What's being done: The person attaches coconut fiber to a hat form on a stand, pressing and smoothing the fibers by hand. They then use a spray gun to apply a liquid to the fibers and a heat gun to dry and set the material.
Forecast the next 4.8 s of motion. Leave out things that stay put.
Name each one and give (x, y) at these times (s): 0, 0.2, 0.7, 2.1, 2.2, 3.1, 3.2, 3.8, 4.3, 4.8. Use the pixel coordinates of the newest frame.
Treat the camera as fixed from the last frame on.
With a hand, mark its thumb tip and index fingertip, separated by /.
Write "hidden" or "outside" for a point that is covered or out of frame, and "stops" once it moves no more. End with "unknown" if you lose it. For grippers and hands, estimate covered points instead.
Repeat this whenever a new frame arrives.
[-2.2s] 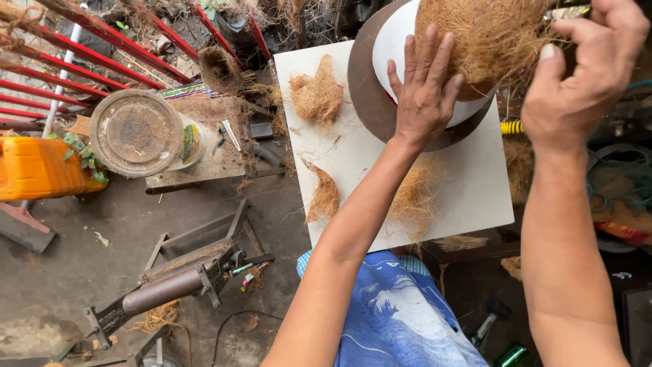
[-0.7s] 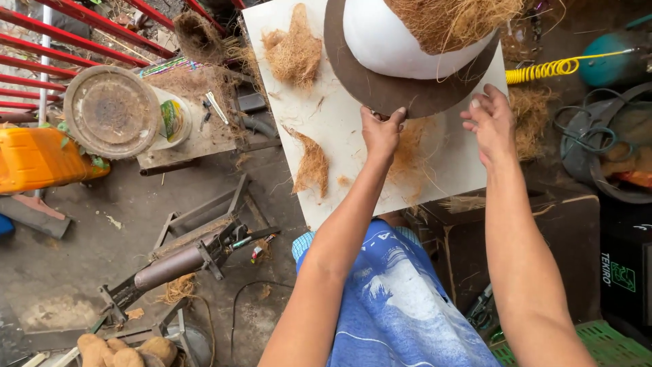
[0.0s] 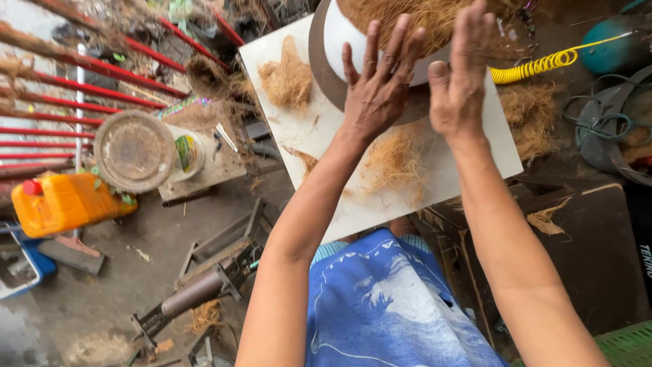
loose pile of coconut fiber: (392, 163) (392, 163) (392, 163) (385, 175) (386, 180) (334, 199) stops
small tuft of coconut fiber: hidden hidden hidden hidden (398, 159) (509, 144) (506, 139) (408, 148) (458, 141) (410, 126)
left hand: (397, 65)/(420, 34) (412, 67)/(414, 28) (365, 110)/(356, 94) (390, 169)/(395, 148) (387, 170)/(395, 161) (368, 177)/(357, 141) (355, 174)/(350, 135) (401, 145)/(405, 132) (334, 141)/(332, 131) (390, 137)/(393, 107)
right hand: (438, 66)/(466, 13) (440, 67)/(464, 14) (446, 113)/(444, 105) (399, 158)/(392, 155) (402, 159)/(398, 157) (518, 134)/(521, 138) (511, 133)/(512, 137) (418, 149)/(420, 138) (452, 141)/(455, 136) (409, 129)/(415, 125)

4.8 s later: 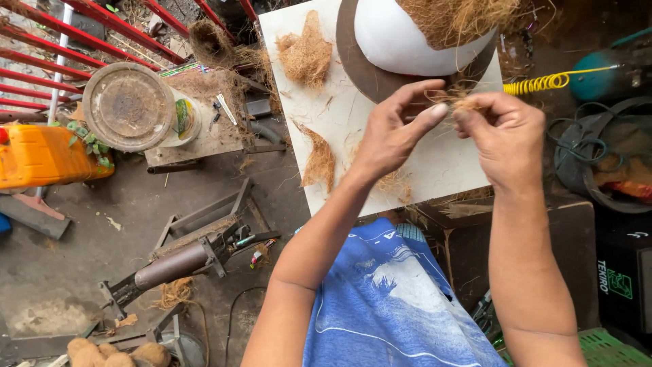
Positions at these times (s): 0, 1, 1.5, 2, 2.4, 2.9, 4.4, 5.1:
small tuft of coconut fiber: (458, 104) (445, 61) (450, 59) (453, 75) (445, 73) (456, 87) (447, 123) (468, 78)
left hand: (444, 110)/(445, 83) (437, 49)/(428, 30) (444, 43)/(438, 18) (434, 47)/(439, 54) (419, 45)/(424, 50) (444, 67)/(449, 64) (384, 123)/(388, 107) (377, 162)/(375, 123)
right hand: (453, 109)/(461, 105) (450, 61)/(462, 49) (455, 63)/(468, 49) (467, 77)/(485, 64) (568, 92)/(587, 82) (524, 92)/(513, 84) (460, 133)/(459, 127) (473, 91)/(490, 83)

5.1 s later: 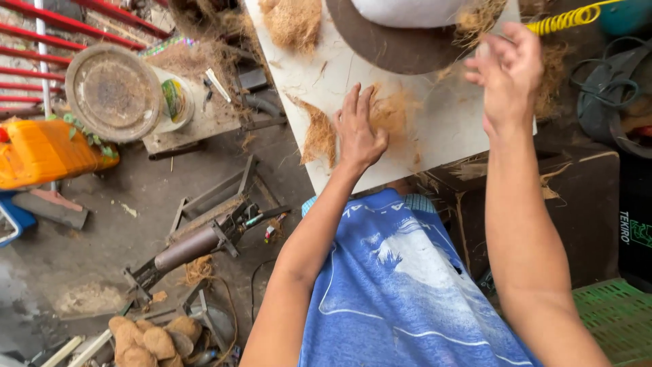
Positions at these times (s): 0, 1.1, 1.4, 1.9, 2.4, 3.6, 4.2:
small tuft of coconut fiber: (477, 25) outside outside hidden hidden hidden hidden
left hand: (378, 132)/(372, 88) outside outside outside (408, 1)/outside outside (437, 47)/outside
right hand: (482, 41)/(503, 28) outside outside outside outside outside outside

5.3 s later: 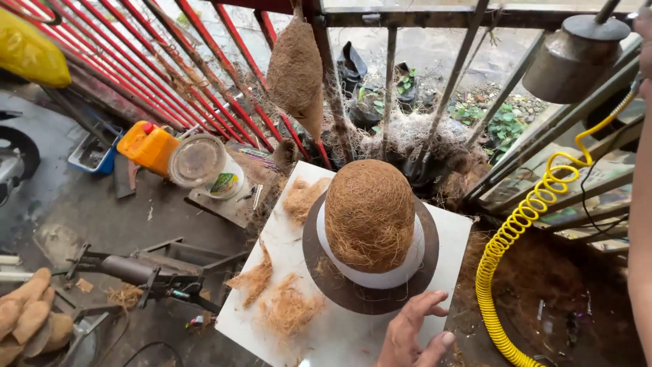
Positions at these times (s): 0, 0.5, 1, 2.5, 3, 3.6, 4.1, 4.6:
metal spray gun with canister: (586, 53) (567, 145) (540, 279) outside outside outside outside outside
left hand: (448, 331)/(441, 292) (423, 336)/(421, 304) (385, 353)/(386, 316) outside outside outside outside (171, 300)/(207, 282)

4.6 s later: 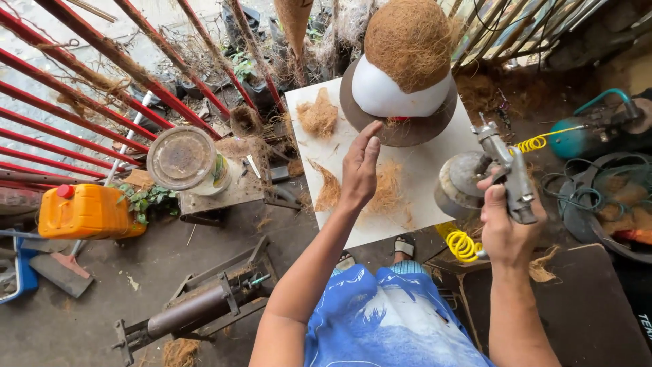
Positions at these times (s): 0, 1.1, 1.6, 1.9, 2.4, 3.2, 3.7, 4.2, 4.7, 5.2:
metal spray gun with canister: (487, 175) (510, 166) (483, 164) (481, 162) (471, 158) (513, 134) (582, 92) (576, 75) (582, 61) (555, 87)
left hand: (375, 139)/(380, 122) (397, 15)/(390, 1) (395, 17)/(389, 3) (395, 16)/(390, 3) (393, 17)/(390, 2) (402, 10)/(395, 2) (420, 14)/(408, 11) (416, 28)/(408, 18) (415, 26)/(407, 20) outside/(405, 6)
right hand: (496, 184)/(493, 177) (518, 177)/(514, 171) (483, 170)/(484, 179) (481, 167)/(483, 172) (471, 164)/(473, 163) (523, 131)/(517, 132) (610, 86)/(582, 82) (588, 69)/(575, 80) (594, 46)/(579, 65) (567, 87)/(547, 87)

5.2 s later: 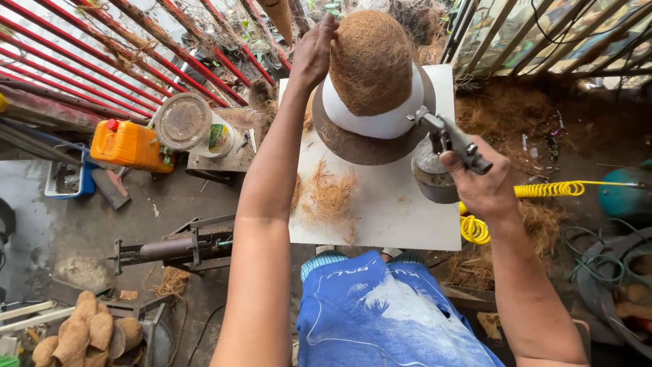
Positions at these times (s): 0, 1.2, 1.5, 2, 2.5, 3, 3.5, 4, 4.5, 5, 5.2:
white hat form covered with coconut fiber: (371, 73) (371, 73) (371, 73) (371, 73) (371, 73) (371, 73) (375, 69) (383, 74) (375, 71) (379, 71) (394, 62)
metal spray gun with canister: (445, 153) (332, 178) (368, 165) (454, 141) (494, 94) (514, 99) (497, 170) (454, 202) (493, 186) (520, 142) (555, 106)
left hand: (327, 18)/(340, 26) (302, 14)/(333, 30) (304, 11)/(332, 37) (350, 30)/(346, 18) (351, 43)/(348, 27) (359, 19)/(352, 20) (366, 39)/(347, 15) (372, 41)/(363, 27) (375, 31)/(353, 13) (360, 17)/(331, 6) (351, 14)/(335, 17)
right hand: (442, 159)/(450, 149) (315, 182)/(338, 176) (355, 167)/(381, 158) (464, 135)/(471, 115) (498, 85)/(495, 99) (527, 87)/(517, 94) (512, 169)/(514, 149) (466, 205)/(461, 194) (511, 182)/(501, 190) (533, 147)/(520, 143) (572, 113)/(552, 107)

